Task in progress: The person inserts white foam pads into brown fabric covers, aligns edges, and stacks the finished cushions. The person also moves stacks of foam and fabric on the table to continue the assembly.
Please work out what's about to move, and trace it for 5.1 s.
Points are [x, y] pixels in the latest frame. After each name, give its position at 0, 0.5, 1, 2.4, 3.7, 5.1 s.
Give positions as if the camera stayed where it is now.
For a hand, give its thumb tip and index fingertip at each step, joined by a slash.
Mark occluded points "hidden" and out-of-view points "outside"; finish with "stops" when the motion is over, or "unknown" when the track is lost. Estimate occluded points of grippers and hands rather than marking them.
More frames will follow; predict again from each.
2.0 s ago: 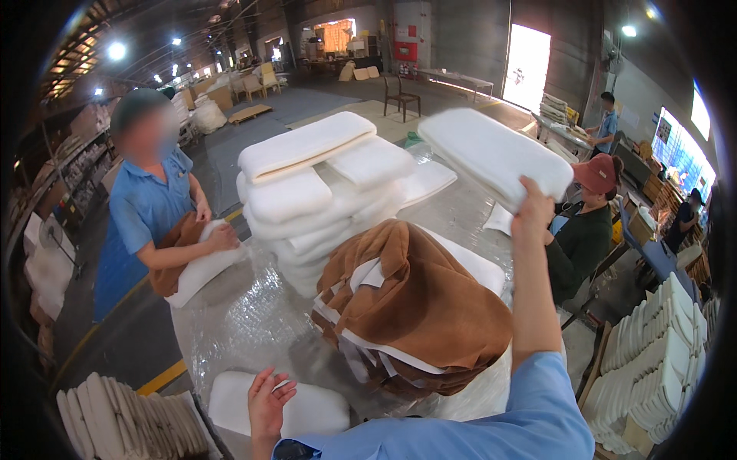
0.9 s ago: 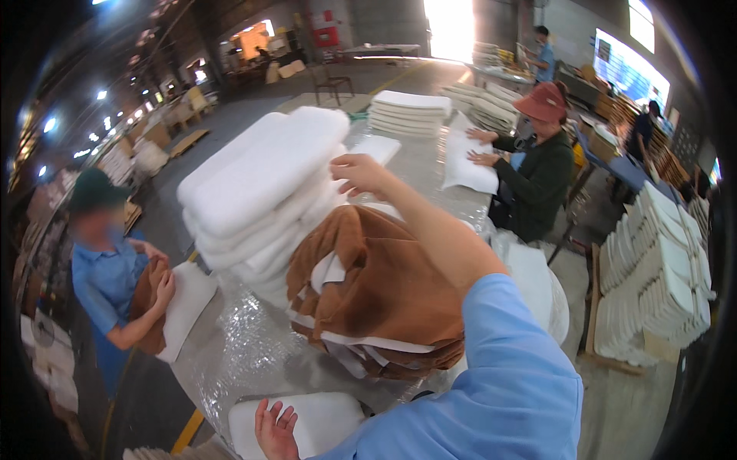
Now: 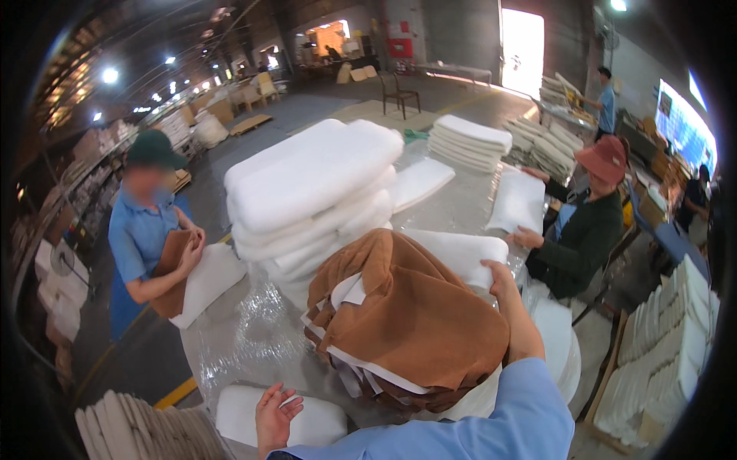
white foam pad: [451, 253] [510, 178] [337, 107] [284, 158] stops
white foam pad: [283, 419] [283, 419] [283, 419] [280, 419] [291, 447] outside
brown fabric cover: [415, 310] [415, 310] [415, 310] [415, 310] [415, 310] [415, 325]
left hand: [275, 393]/[279, 385] [266, 408]/[269, 400] [256, 444]/[255, 437] [220, 388]/[222, 390] [222, 436]/[224, 421] outside
right hand: [479, 259]/[479, 257] [559, 212]/[558, 200] [385, 105]/[391, 104] [345, 412]/[356, 407] [381, 459]/[370, 448] [337, 320]/[345, 309]

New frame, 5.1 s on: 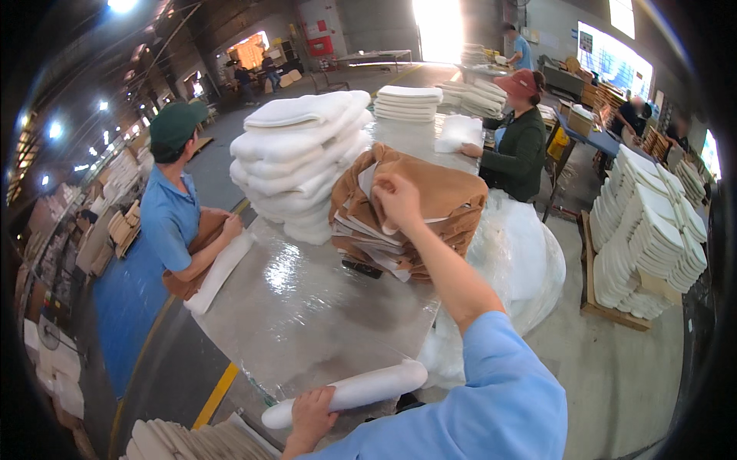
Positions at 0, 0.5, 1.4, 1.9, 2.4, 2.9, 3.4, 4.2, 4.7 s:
white foam pad: [346, 393] [333, 392] [333, 401] stops
brown fabric cover: [424, 187] [365, 190] [345, 300] [347, 297] [337, 312] [347, 325] [325, 323] [301, 403] [323, 394]
left hand: [336, 412]/[333, 391] [321, 404]/[324, 388] [331, 415]/[334, 401] [330, 422]/[334, 401] [342, 362]/[333, 332] [320, 312]/[342, 310] [295, 300]/[327, 289] [271, 399]/[282, 392] [270, 407]/[279, 393]
right hand: [374, 188]/[376, 181] [340, 140]/[333, 129] [394, 293]/[392, 282] [394, 318]/[393, 315] [359, 298]/[360, 300] [384, 279]/[369, 278] [386, 281]/[375, 274] [273, 362]/[277, 360] [303, 341]/[312, 340]

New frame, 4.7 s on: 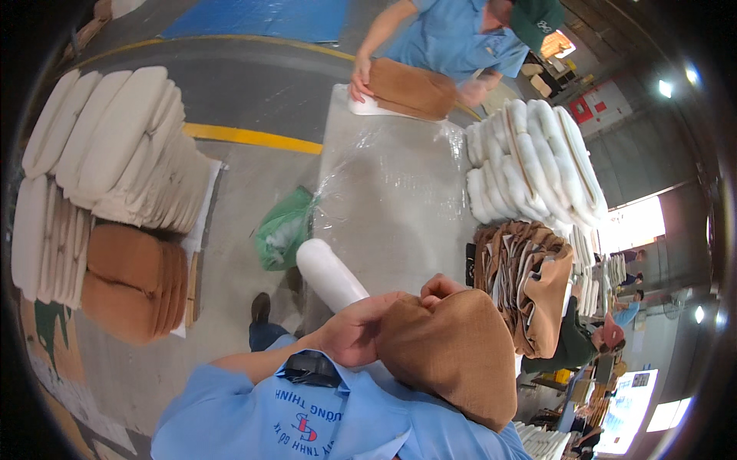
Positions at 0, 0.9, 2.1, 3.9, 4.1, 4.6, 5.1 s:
brown fabric cover: [451, 351] [424, 324] [376, 290] [335, 335] [343, 340] [353, 361] [354, 353]
left hand: [395, 299]/[419, 301] [335, 295]/[363, 295] [311, 261]/[323, 237] [349, 313]/[349, 316] [346, 255]/[342, 257] [327, 341]/[330, 361] [373, 364]/[378, 362]
right hand: [456, 282]/[444, 279] [378, 268]/[373, 268] [400, 246]/[394, 240] [347, 385]/[359, 380] [385, 399]/[363, 387] [369, 382]/[360, 372] [378, 387]/[373, 376]

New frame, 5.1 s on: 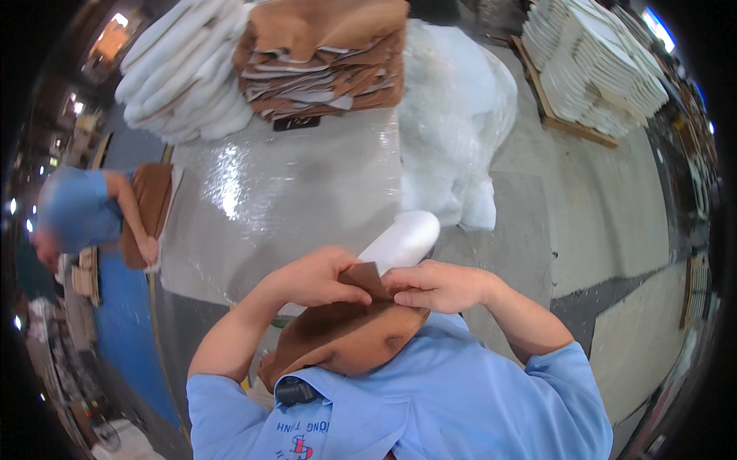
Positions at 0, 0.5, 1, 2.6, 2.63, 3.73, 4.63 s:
white foam pad: [394, 250] [394, 250] [394, 250] [394, 250] [394, 250] [400, 232] [408, 228]
brown fabric cover: [346, 331] [357, 329] [361, 319] [342, 312] [343, 311] [370, 267] [394, 244]
left hand: [363, 307]/[371, 288] [387, 294]/[389, 297] [401, 303]/[393, 307] [403, 301]/[383, 298] [404, 301]/[384, 297] [409, 249]/[399, 250] [422, 216]/[419, 219]
right hand: [397, 299]/[386, 298] [406, 311]/[398, 306] [413, 296]/[402, 282] [390, 306]/[385, 306] [391, 304]/[387, 305] [419, 247]/[427, 242] [422, 225]/[419, 224]

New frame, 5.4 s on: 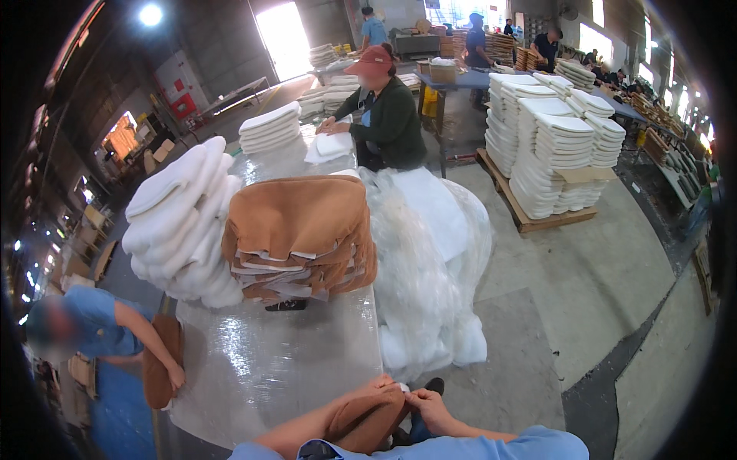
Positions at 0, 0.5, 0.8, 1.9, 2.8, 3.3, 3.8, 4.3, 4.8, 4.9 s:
white foam pad: [398, 392] hidden hidden hidden hidden [383, 422] [382, 417] [380, 423] hidden hidden
brown fabric cover: [366, 420] [372, 424] [380, 427] [378, 424] [382, 444] [391, 432] [388, 430] [385, 432] [396, 432] [392, 433]
left hand: [400, 391]/[399, 397] [410, 389]/[403, 401] [412, 383]/[409, 389] [389, 373]/[386, 383] [362, 420]/[363, 428] [353, 409]/[353, 414] [372, 393]/[371, 397] [390, 373]/[390, 377] [390, 372]/[387, 377] [376, 384]/[373, 388]
right hand: [405, 393]/[401, 398] [415, 383]/[401, 392] [417, 375]/[400, 384] [390, 372]/[395, 386] [389, 372]/[388, 384] [394, 364]/[381, 379] [393, 365]/[391, 378] [401, 372]/[390, 385] [396, 378]/[385, 389] [395, 379]/[387, 389]

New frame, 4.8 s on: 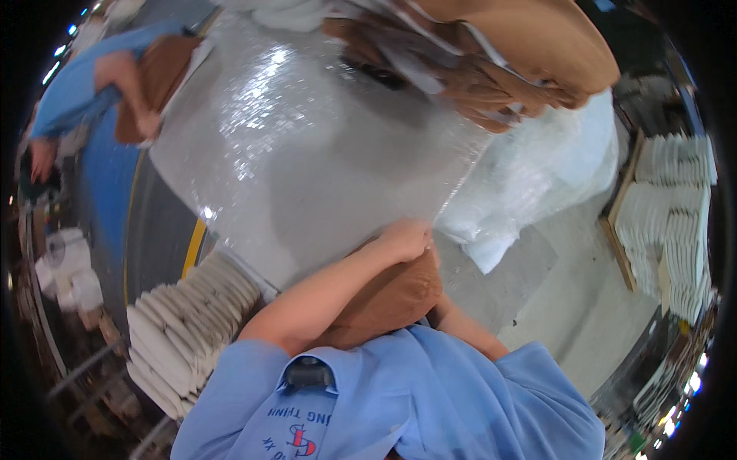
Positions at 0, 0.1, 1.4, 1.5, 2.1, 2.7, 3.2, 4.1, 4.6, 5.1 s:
white foam pad: hidden hidden [368, 215] [386, 220] [367, 258] [368, 271] [365, 276] [358, 285] [362, 275] [372, 268]
brown fabric cover: [378, 299] [373, 297] [368, 215] [386, 220] [367, 258] [368, 271] [364, 277] [356, 288] [357, 278] [367, 271]
left hand: [428, 239]/[419, 238] [405, 241]/[397, 238] [357, 205]/[377, 203] [377, 202]/[391, 203] [369, 244]/[367, 227] outside outside [374, 264]/[371, 263] [382, 245]/[379, 252] [391, 240]/[392, 245]
right hand: [423, 242]/[404, 242] [422, 242]/[405, 244] [397, 231]/[385, 219] [400, 245]/[389, 229] [408, 252]/[399, 239] [419, 263]/[416, 247] unknown

